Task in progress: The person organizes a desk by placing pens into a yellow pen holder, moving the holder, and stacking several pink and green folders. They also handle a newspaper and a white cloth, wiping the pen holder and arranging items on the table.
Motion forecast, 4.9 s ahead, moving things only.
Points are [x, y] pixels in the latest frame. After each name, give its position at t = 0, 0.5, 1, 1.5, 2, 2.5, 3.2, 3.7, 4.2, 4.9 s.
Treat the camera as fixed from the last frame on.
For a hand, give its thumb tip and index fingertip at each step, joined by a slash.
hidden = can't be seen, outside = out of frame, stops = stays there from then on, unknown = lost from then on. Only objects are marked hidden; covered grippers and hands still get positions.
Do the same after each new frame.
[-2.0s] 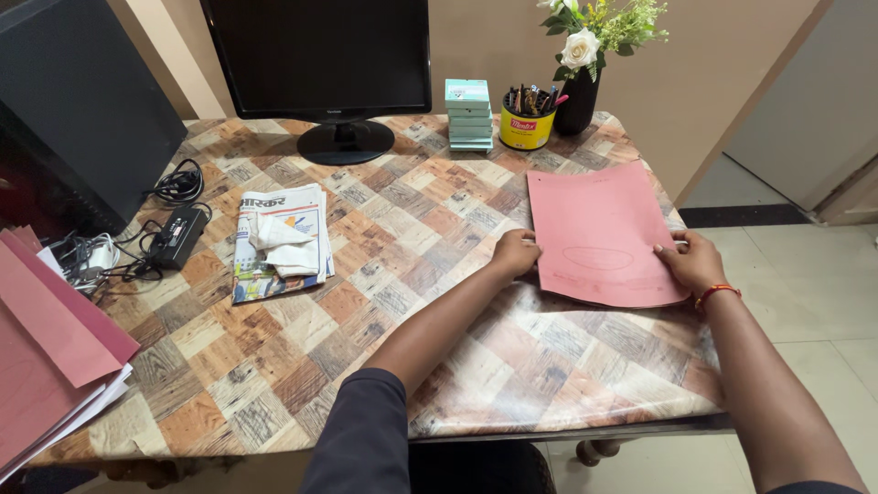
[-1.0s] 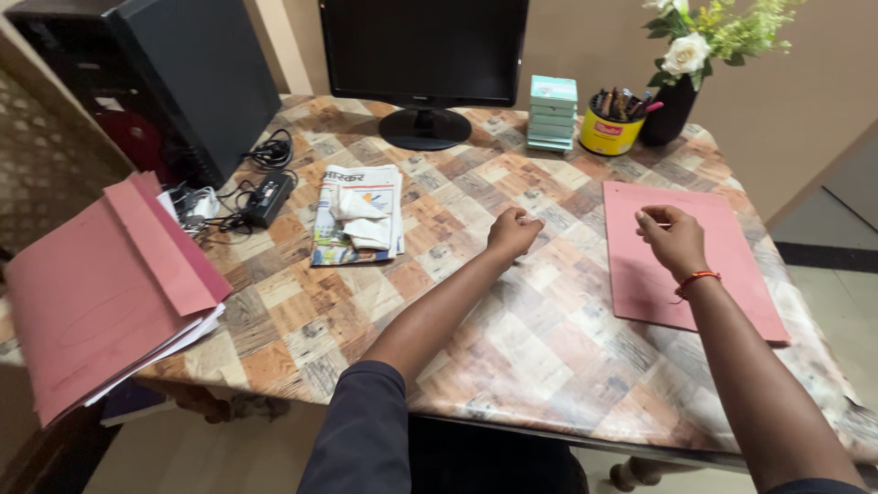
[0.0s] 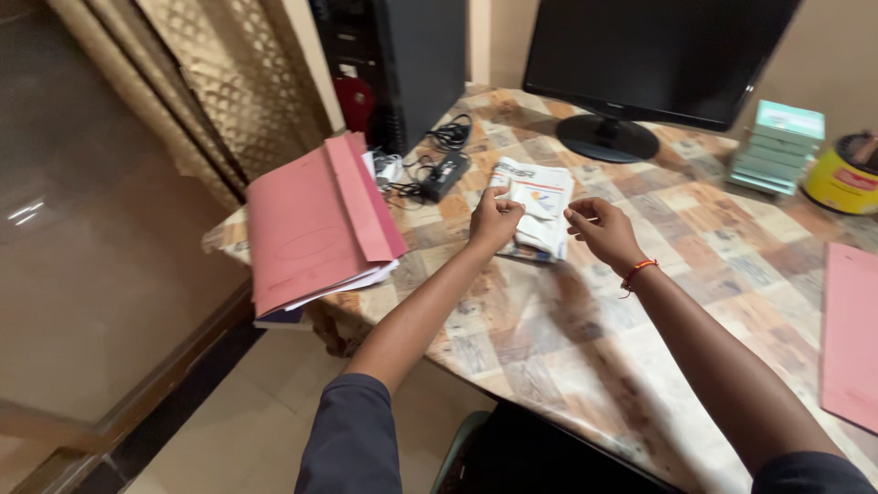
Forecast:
light pink folder with flap: [313, 222] [313, 222] [313, 222] [317, 212] [313, 215] [320, 212] [384, 183] [502, 185] [646, 213] [730, 280]
left hand: [522, 207]/[505, 192] [407, 197]/[394, 186] [312, 212]/[289, 203] [274, 235]/[248, 228] [273, 241]/[241, 233] [260, 229]/[269, 230] [327, 198]/[323, 191] [448, 193]/[442, 182] [583, 209]/[572, 195] [670, 266]/[649, 242]
right hand: [569, 213]/[571, 210] [428, 206]/[431, 203] [367, 211]/[376, 202] [364, 206]/[379, 192] [349, 215]/[356, 218] [365, 217]/[368, 204] [435, 196]/[439, 181] [558, 205]/[563, 188] [710, 247]/[717, 230] [797, 321]/[805, 311]

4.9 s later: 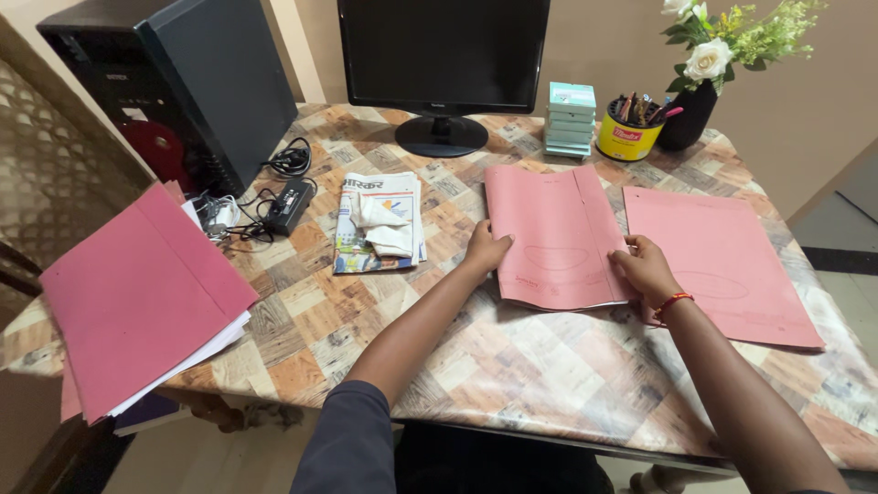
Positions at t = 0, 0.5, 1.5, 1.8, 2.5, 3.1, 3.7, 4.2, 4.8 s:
light pink folder with flap: [556, 236] [577, 228] [712, 257] [715, 256] [712, 258] [712, 258] [712, 258] hidden hidden
left hand: [512, 237]/[491, 221] [524, 234]/[509, 213] [657, 261]/[640, 239] [659, 282]/[644, 249] [627, 254]/[599, 228] [512, 227]/[485, 209] [384, 215]/[363, 196] [259, 226]/[240, 212] [178, 271]/[154, 260]
right hand: [611, 253]/[616, 242] [632, 250]/[644, 234] [774, 291]/[782, 279] [775, 293]/[805, 274] [688, 256]/[715, 233] [547, 210]/[557, 193] [403, 202]/[411, 186] [288, 232]/[292, 222] [216, 266]/[223, 262]

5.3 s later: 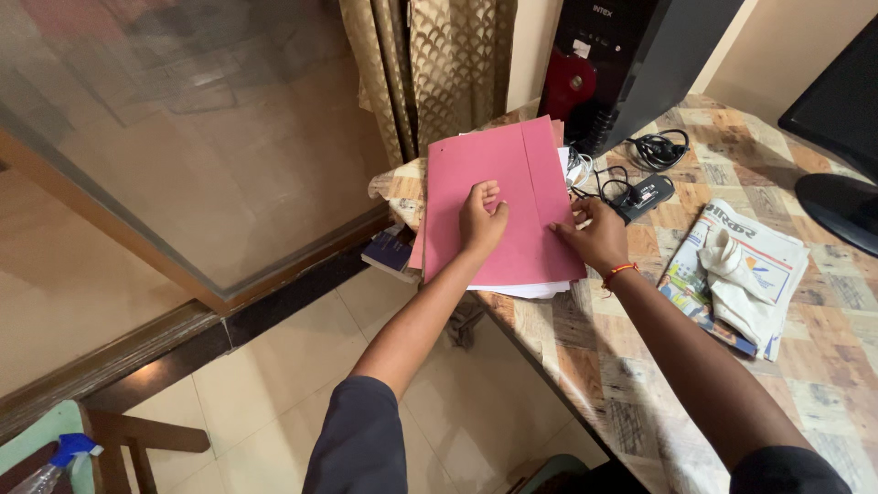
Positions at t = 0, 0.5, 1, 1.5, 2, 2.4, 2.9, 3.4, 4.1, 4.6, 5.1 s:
dark pink folder with papers: [501, 203] [497, 199] [516, 208] [519, 213] [529, 212] [538, 222] [557, 224] [549, 228] [561, 225] stops
left hand: [503, 203]/[494, 184] [508, 202]/[499, 182] [470, 195]/[441, 176] [464, 197]/[442, 184] [470, 197]/[454, 182] [483, 197]/[466, 176] [507, 206]/[488, 176] [499, 209]/[490, 187] [496, 205]/[485, 186] [495, 205]/[477, 179] [497, 208]/[476, 175]
right hand: [553, 228]/[576, 210] [561, 218]/[570, 207] [584, 221]/[589, 214] [588, 221]/[585, 229] [619, 207]/[599, 214] [601, 229]/[593, 231] [612, 241]/[618, 197] [614, 232]/[580, 225] [626, 222]/[631, 215] [620, 229]/[623, 231] [617, 214]/[619, 209]

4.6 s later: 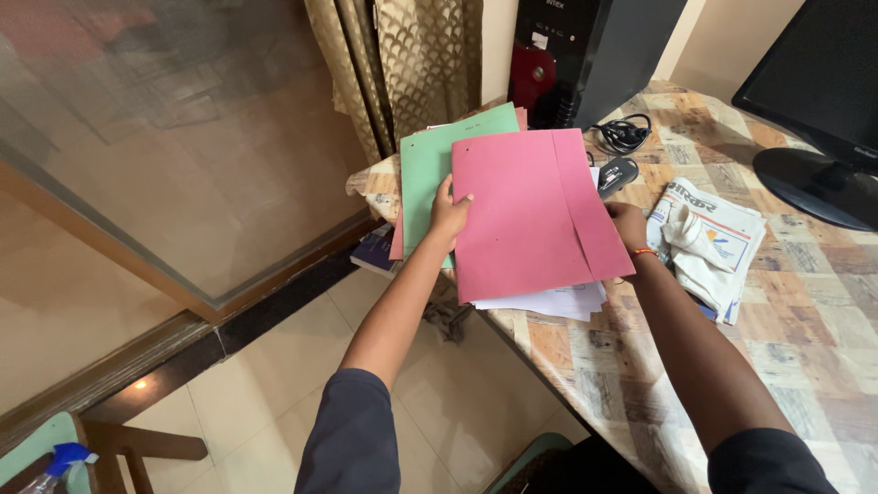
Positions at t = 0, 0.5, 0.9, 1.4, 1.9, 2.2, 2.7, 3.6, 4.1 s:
dark pink folder with papers: [535, 215] [535, 216] [532, 214] [557, 196] [664, 215] [756, 240] outside outside outside
left hand: [472, 199]/[453, 176] [473, 201]/[451, 172] [472, 201]/[449, 176] [495, 192]/[487, 177] [589, 213]/[577, 183] [660, 233]/[648, 197] [777, 286]/[765, 253] outside outside
right hand: [591, 212]/[595, 214] [588, 198]/[590, 194] [619, 174]/[590, 205] [611, 210]/[600, 195] [722, 230]/[711, 220] [809, 270]/[803, 246] outside outside outside

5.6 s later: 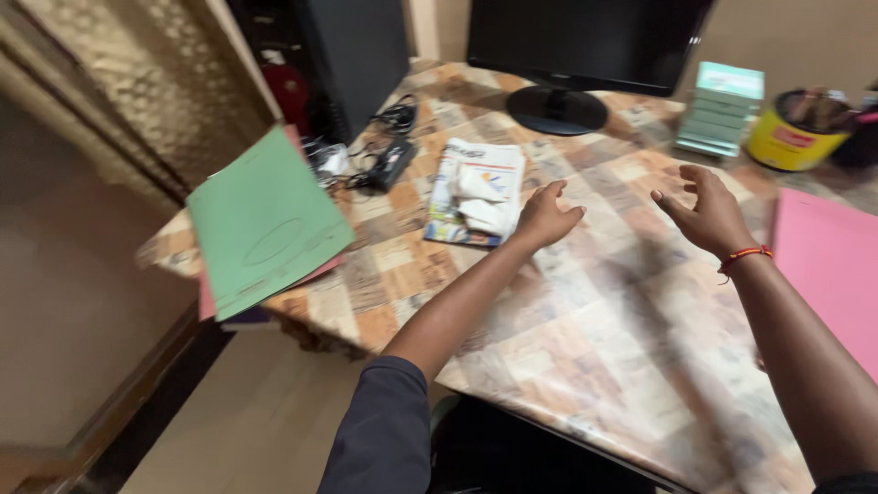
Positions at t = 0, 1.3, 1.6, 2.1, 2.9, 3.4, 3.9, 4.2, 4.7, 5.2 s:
green folder: [265, 220] [265, 220] [265, 210] [283, 192] [336, 157] [402, 153] [482, 159] [534, 173] [609, 210] [679, 235]
left hand: [583, 209]/[562, 181] [312, 214]/[290, 203] [308, 214]/[287, 204] [279, 211]/[249, 200] [294, 201]/[290, 192] [359, 192]/[345, 175] [432, 190]/[415, 162] [475, 199]/[463, 170] [545, 222]/[531, 194] [596, 247]/[591, 215]
right hand: [654, 196]/[686, 168] [329, 207]/[344, 195] [327, 212]/[332, 204] [347, 196]/[346, 185] [411, 177]/[409, 166] [479, 175]/[480, 163] [558, 178]/[558, 170] [603, 190]/[601, 181] [676, 225]/[676, 210] [750, 259]/[753, 241]

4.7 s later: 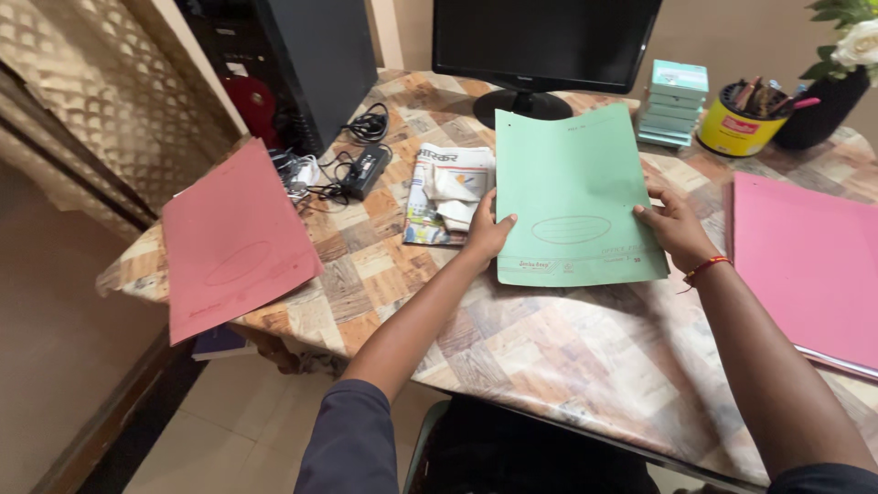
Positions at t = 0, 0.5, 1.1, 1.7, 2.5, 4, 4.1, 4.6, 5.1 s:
green folder: [573, 199] [639, 218] [736, 236] [842, 262] [843, 276] [844, 273] [844, 273] [844, 273] hidden
left hand: [515, 217]/[499, 190] [565, 237]/[558, 207] [646, 251]/[640, 216] [739, 270]/[734, 234] [742, 286]/[735, 245] [597, 217]/[585, 194] [578, 212]/[566, 192] [476, 196]/[464, 180] [381, 198]/[378, 186]
right hand: [636, 208]/[635, 194] [705, 234]/[707, 218] [803, 260]/[807, 244] outside outside [689, 202]/[696, 193] [664, 193]/[673, 183] [532, 176]/[539, 163] [429, 179]/[434, 167]

